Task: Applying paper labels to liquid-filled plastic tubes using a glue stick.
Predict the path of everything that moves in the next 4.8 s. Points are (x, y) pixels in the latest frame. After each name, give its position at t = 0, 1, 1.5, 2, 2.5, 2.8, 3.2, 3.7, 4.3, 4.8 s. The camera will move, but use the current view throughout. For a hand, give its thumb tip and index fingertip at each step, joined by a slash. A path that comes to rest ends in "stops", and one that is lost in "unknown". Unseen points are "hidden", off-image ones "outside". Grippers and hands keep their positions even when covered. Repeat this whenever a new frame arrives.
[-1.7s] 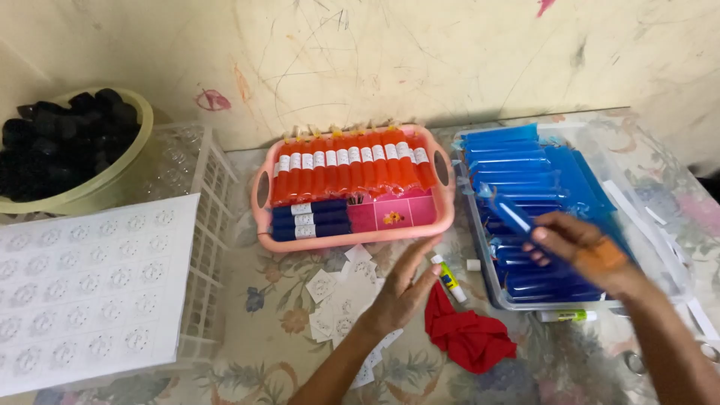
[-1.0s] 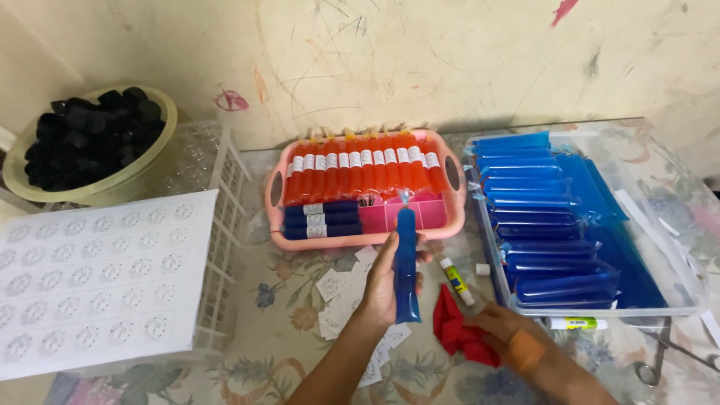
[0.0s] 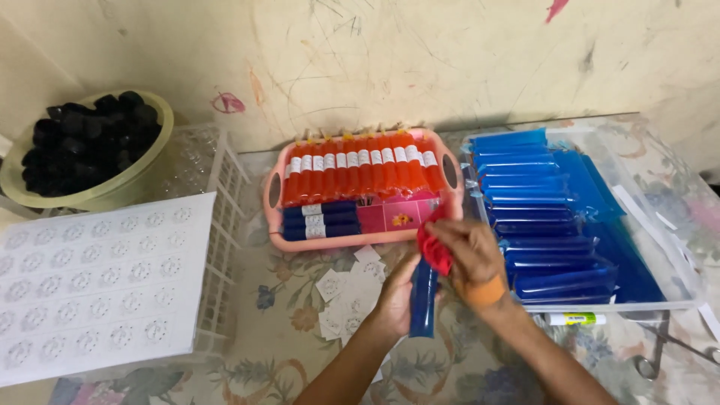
blue liquid-filled plastic tube: (424, 288) (408, 292) (369, 258) (396, 267) (398, 279) (395, 280) (405, 285) stops
red cloth: (434, 247) (423, 250) (432, 353) (452, 345) stops
yellow-green and white glue stick: (453, 277) (453, 277) (453, 277) (453, 277) (453, 277) (453, 277) (452, 274) (451, 260) (466, 254) (463, 224)
small white printed paper label: hidden hidden hidden hidden (370, 282) hidden hidden hidden hidden (401, 245)
left hand: (420, 250)/(431, 251) (416, 245)/(437, 240) (391, 229)/(413, 235) (427, 251)/(434, 232) (387, 223)/(393, 199) (380, 249)/(387, 236) (368, 296)/(365, 277) (364, 291)/(362, 289) (363, 278)/(365, 270) (386, 248)/(394, 245)
right hand: (434, 229)/(419, 243) (441, 234)/(428, 221) (459, 352)/(447, 343) (431, 303)/(442, 264) (421, 308)/(425, 279) (409, 301)/(417, 282) (448, 286)/(456, 264) (448, 278)/(453, 246) (462, 267)/(465, 242) (467, 236)/(458, 217)

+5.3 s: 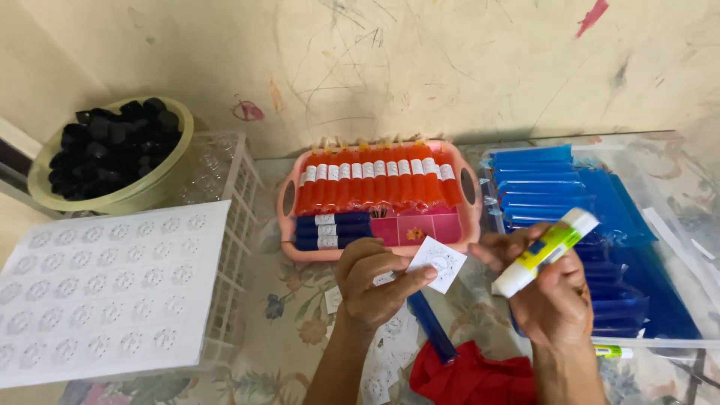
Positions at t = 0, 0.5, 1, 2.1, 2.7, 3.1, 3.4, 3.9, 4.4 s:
yellow-green and white glue stick: (544, 252) (490, 263) (492, 256) (501, 258) (488, 256) (490, 254) (490, 254) (476, 262) (491, 255)
small white printed paper label: (436, 264) (436, 259) (445, 265) (455, 250) stops
left hand: (433, 263)/(428, 267) (430, 260)/(429, 261) (430, 267)/(429, 267) (447, 256)/(456, 236) (447, 253)/(458, 237) (446, 251)/(442, 222) (449, 256)/(455, 239) (455, 257)/(464, 237) (452, 261)/(450, 238)
right hand: (547, 273)/(531, 239) (494, 286)/(483, 255) (491, 276)/(482, 248) (478, 262)/(509, 248) (467, 259)/(498, 247) (471, 256)/(500, 246) (472, 259)/(503, 248) (459, 267)/(484, 250) (470, 259)/(501, 244)

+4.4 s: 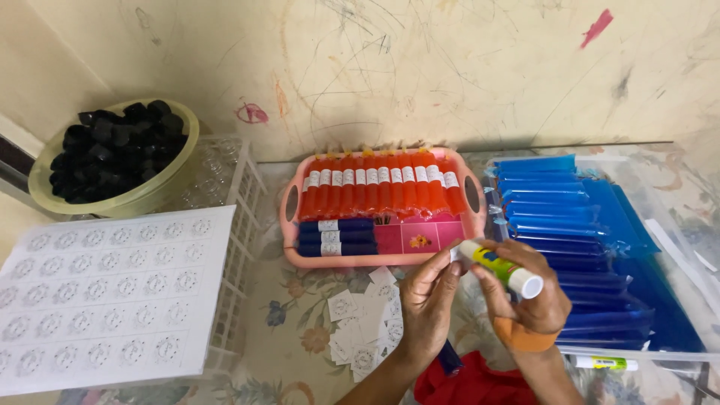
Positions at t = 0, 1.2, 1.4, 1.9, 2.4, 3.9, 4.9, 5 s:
yellow-green and white glue stick: (499, 268) (495, 259) (491, 261) (479, 261) (472, 263) (483, 257) stops
small white printed paper label: (458, 255) (449, 245) (445, 244) (438, 237) (446, 235) (456, 244) stops
left hand: (456, 271)/(454, 247) (441, 258)/(447, 243) (436, 257)/(441, 241) (423, 253)/(425, 230) (398, 255)/(434, 222) (414, 254)/(461, 235) (411, 250)/(455, 227) (431, 254)/(456, 232)
right hand: (475, 270)/(506, 254) (473, 261)/(499, 244) (469, 264)/(495, 250) (460, 265)/(484, 251) (455, 267)/(473, 252) (467, 262)/(482, 243) stops

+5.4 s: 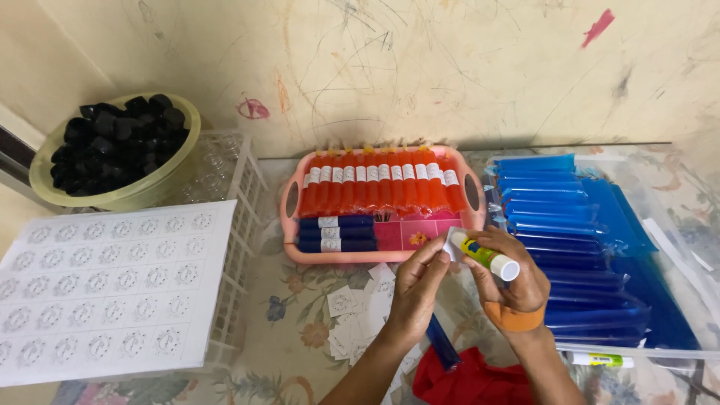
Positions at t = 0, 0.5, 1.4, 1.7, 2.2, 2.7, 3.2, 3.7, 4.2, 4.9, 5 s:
yellow-green and white glue stick: (485, 255) (487, 253) (510, 243) (508, 251) (473, 249) (462, 255) (459, 258) (467, 255) (464, 256) (484, 245) (482, 245)
small white printed paper label: (453, 244) (455, 252) (450, 241) (451, 247) (443, 240) (436, 238) (442, 240) (445, 238) (447, 238) (447, 246) (441, 241)
left hand: (444, 259)/(445, 234) (449, 257)/(464, 240) (432, 249)/(440, 225) (432, 250)/(440, 225) (427, 249)/(433, 218) (422, 245)/(424, 217) (424, 247)/(434, 222) (432, 250)/(441, 224) (400, 242)/(447, 223) (437, 252)/(442, 226) (431, 250)/(431, 221)
right hand: (466, 259)/(485, 244) (471, 257)/(490, 242) (488, 244)/(510, 231) (485, 252)/(508, 238) (460, 256)/(473, 237) (451, 267)/(457, 245) (445, 270)/(454, 246) (452, 261)/(465, 243) (449, 263)/(462, 245) (470, 250)/(489, 232) (467, 251)/(485, 232)

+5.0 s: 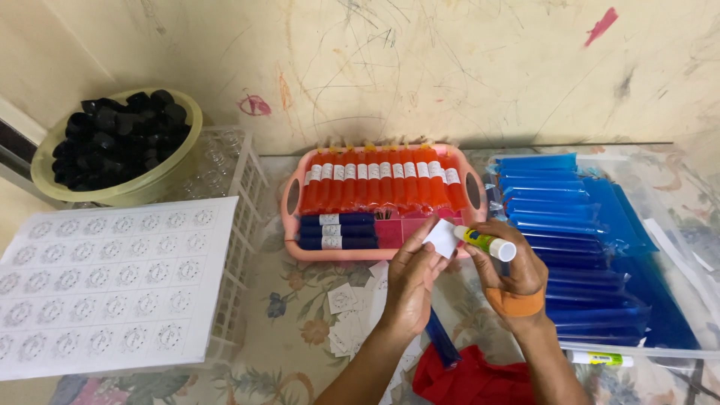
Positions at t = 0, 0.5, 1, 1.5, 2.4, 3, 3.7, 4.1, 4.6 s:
blue liquid-filled plastic tube: (435, 328) (435, 328) (435, 328) (435, 328) (435, 328) (435, 328) (432, 320) (438, 312) (451, 271)
yellow-green and white glue stick: (484, 242) (479, 243) (473, 245) (455, 285) (480, 286) stops
small white printed paper label: (442, 239) (443, 239) (431, 235) (421, 235) (442, 253) (476, 248) (527, 232) (520, 232) (520, 229)
left hand: (432, 247)/(433, 218) (432, 245)/(435, 217) (417, 239)/(419, 208) (406, 237)/(405, 205) (427, 248)/(434, 214) (428, 250)/(440, 220) (426, 302)/(407, 307) (448, 304)/(414, 305) (435, 262)/(448, 267)
right hand: (468, 248)/(486, 230) (465, 250)/(479, 230) (460, 247)/(472, 235) (443, 295)/(459, 284) (478, 246)/(460, 252) (498, 252)/(494, 251) (539, 238)/(548, 237) stops

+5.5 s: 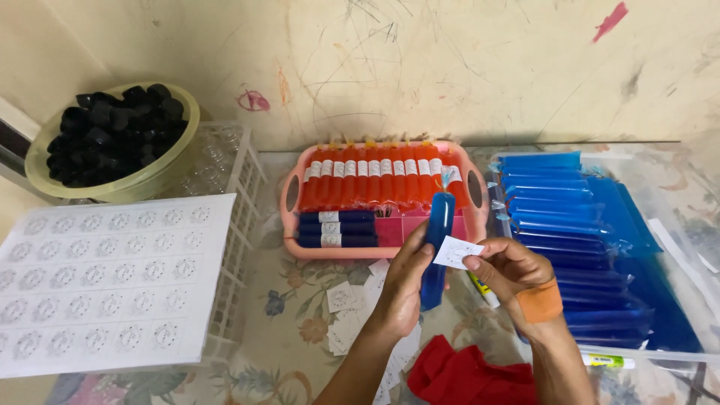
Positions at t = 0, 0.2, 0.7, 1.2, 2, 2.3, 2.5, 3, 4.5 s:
small white printed paper label: (458, 253) (458, 253) (449, 253) (473, 246) (449, 258) (450, 255) (450, 255) (449, 255) (444, 256)
left hand: (430, 246)/(441, 217) (432, 249)/(438, 218) (424, 247)/(442, 211) (435, 248)/(444, 220) (434, 248)/(451, 224) (442, 253)/(452, 224) (440, 252)/(450, 222) (438, 249)/(448, 221) (438, 251)/(453, 228)
right hand: (468, 266)/(477, 257) (468, 266)/(478, 256) (461, 265)/(469, 256) (486, 259)/(497, 252) (461, 266)/(467, 256) (460, 264)/(466, 254) (460, 264)/(466, 254) (458, 263)/(466, 252) (452, 262)/(457, 241)

